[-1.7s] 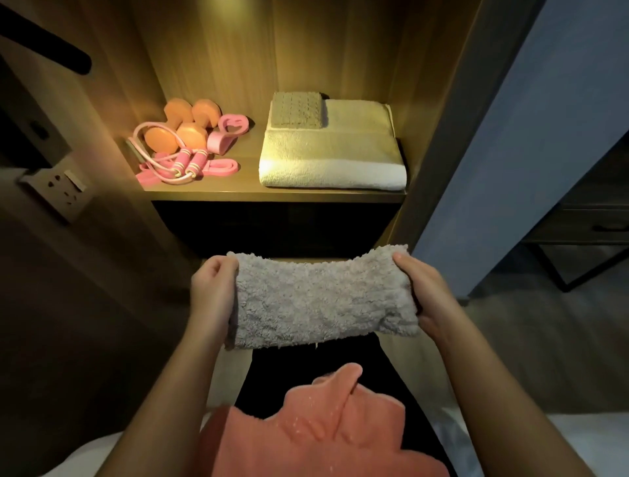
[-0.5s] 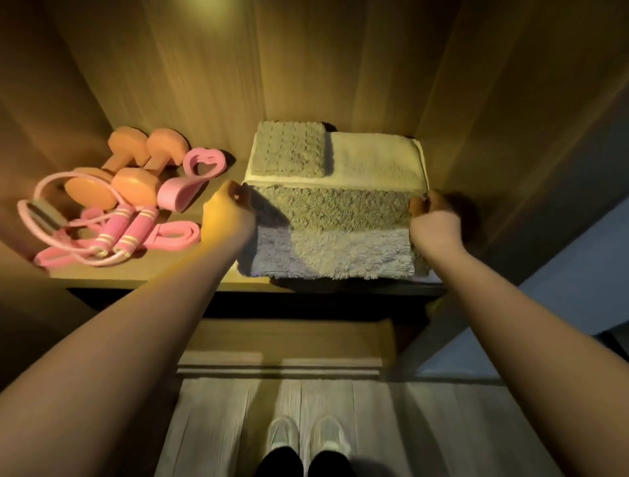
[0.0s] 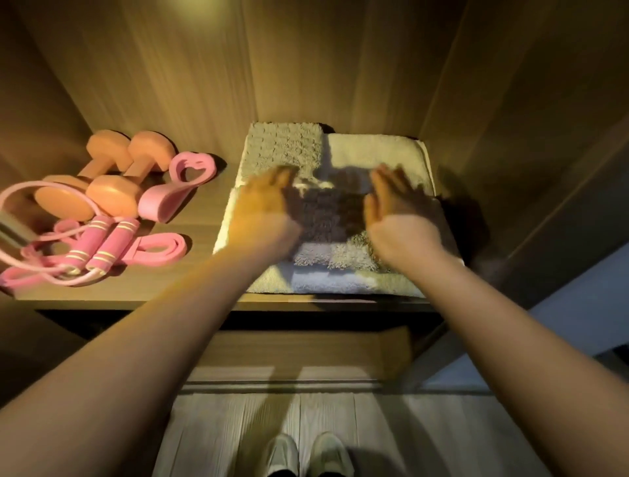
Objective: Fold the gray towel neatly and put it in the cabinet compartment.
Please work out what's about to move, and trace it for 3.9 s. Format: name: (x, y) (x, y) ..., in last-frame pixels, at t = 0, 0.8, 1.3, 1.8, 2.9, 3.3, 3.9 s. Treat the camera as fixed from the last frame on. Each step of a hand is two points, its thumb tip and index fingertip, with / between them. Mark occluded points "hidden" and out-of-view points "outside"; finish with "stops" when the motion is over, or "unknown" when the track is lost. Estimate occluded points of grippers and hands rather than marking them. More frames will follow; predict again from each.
fluffy gray towel: (332, 224) (321, 226) (324, 226) (331, 217) (272, 225) (254, 320) outside
left hand: (288, 197)/(290, 166) (389, 261)/(381, 216) (391, 249)/(382, 218) (313, 185)/(329, 192) (270, 197)/(255, 215) (201, 312)/(239, 277) unknown
right hand: (369, 192)/(375, 166) (457, 247)/(451, 234) (424, 224)/(407, 229) (363, 195)/(347, 200) (290, 270)/(293, 227) (315, 363)/(322, 289) outside

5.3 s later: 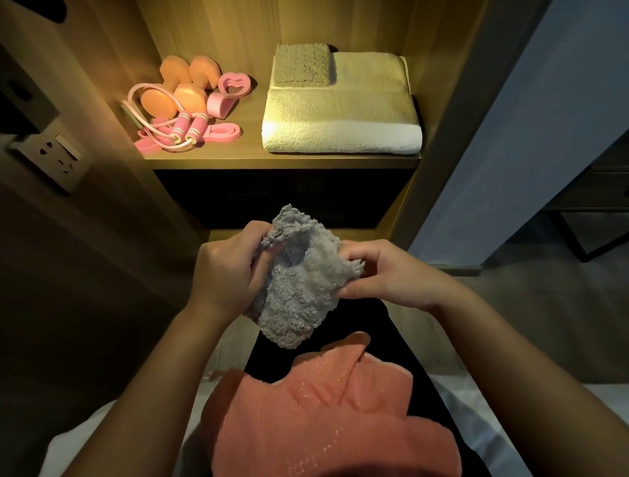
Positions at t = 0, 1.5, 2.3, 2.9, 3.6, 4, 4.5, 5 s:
fluffy gray towel: (300, 277) (300, 264) (323, 280) (318, 181) (311, 60) (303, 48) (300, 55) (302, 68)
left hand: (275, 236)/(275, 227) (247, 244)/(259, 262) (288, 249)/(287, 268) (286, 148)/(287, 169) (283, 44)/(284, 51) (279, 35)/(281, 42) (286, 33)/(279, 14) (299, 70)/(291, 52)
right hand: (334, 292)/(327, 280) (342, 285)/(335, 250) (363, 256)/(363, 278) (346, 153)/(342, 172) (341, 50)/(340, 51) (329, 41)/(329, 41) (317, 36)/(320, 18) (307, 71)/(312, 53)

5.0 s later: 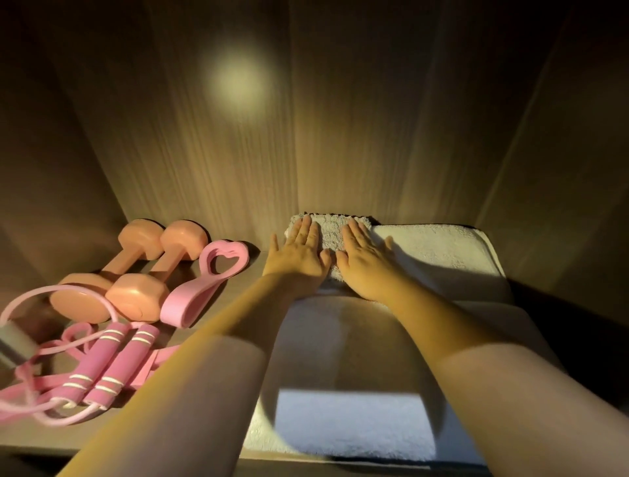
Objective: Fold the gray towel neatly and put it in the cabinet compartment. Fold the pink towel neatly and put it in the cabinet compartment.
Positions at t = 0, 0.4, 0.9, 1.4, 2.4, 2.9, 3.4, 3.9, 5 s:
left hand: (326, 248)/(313, 221) (323, 244)/(294, 209) unknown
right hand: (337, 249)/(345, 222) (369, 258)/(388, 218) unknown

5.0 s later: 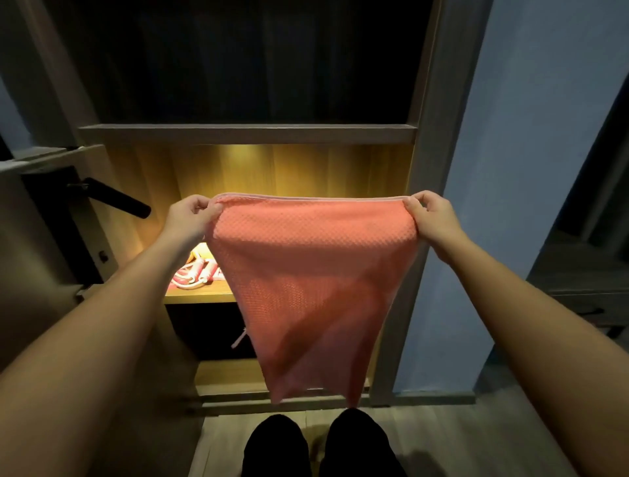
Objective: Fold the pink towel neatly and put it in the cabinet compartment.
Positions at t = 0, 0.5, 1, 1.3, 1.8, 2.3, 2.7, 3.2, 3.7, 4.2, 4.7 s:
pink towel: (314, 290) (311, 309) (307, 305) (311, 307) (320, 398) outside outside outside outside outside outside
left hand: (218, 202)/(221, 208) (208, 212)/(212, 218) (209, 191)/(215, 199) (206, 201)/(212, 214) (192, 348)/(216, 343) (237, 452)/(240, 462) (248, 458)/(248, 469) (252, 441)/(252, 452) outside (263, 441)/(265, 443) (238, 454)/(236, 461)
right hand: (406, 194)/(404, 202) (417, 213)/(403, 221) (412, 193)/(399, 196) (417, 197)/(405, 205) (454, 334)/(434, 335) (394, 433)/(387, 443) (396, 449)/(398, 460) (379, 425)/(376, 439) (392, 469)/outside (381, 429)/(380, 444) (394, 415)/(388, 429)

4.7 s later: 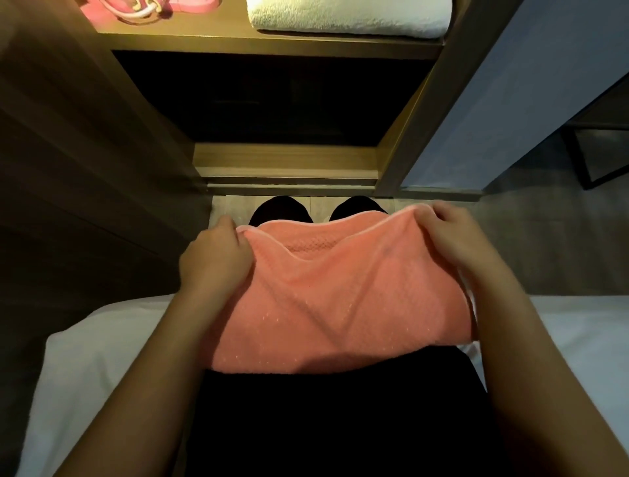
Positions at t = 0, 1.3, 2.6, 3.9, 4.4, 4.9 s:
pink towel: (339, 295) (330, 285) (329, 159) (324, 119) (330, 90) (324, 79)
left hand: (236, 229)/(236, 235) (244, 235)/(244, 249) outside (178, 37)/(188, 27) outside outside
right hand: (420, 204)/(407, 217) (393, 227)/(396, 232) outside (482, 38)/(465, 41) outside outside/(467, 2)

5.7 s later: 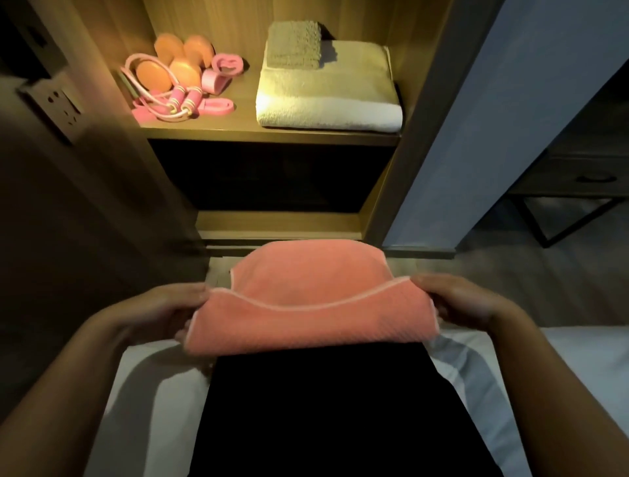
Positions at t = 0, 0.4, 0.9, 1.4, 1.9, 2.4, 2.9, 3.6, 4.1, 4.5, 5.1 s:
pink towel: (313, 303) (313, 304) (313, 279) (314, 132) (328, 202) (326, 322) (323, 203) (318, 276) (318, 290) stops
left hand: (217, 299)/(223, 305) (217, 264)/(226, 278) (220, 234)/(224, 240) (171, 46)/(184, 59) (163, 78)/(175, 92) (235, 277)/(239, 286) (212, 95)/(219, 107) (207, 252)/(218, 261) (219, 252)/(227, 258) (232, 244)/(234, 250) (255, 250)/(256, 275)
right hand: (410, 279)/(401, 293) (403, 253)/(395, 269) (395, 219)/(391, 230) (466, 48)/(453, 68) (514, 86)/(499, 104) (413, 270)/(406, 288) (440, 109)/(431, 125) (424, 254)/(418, 265) (408, 245)/(399, 256) (396, 247)/(392, 256) (379, 254)/(378, 269)

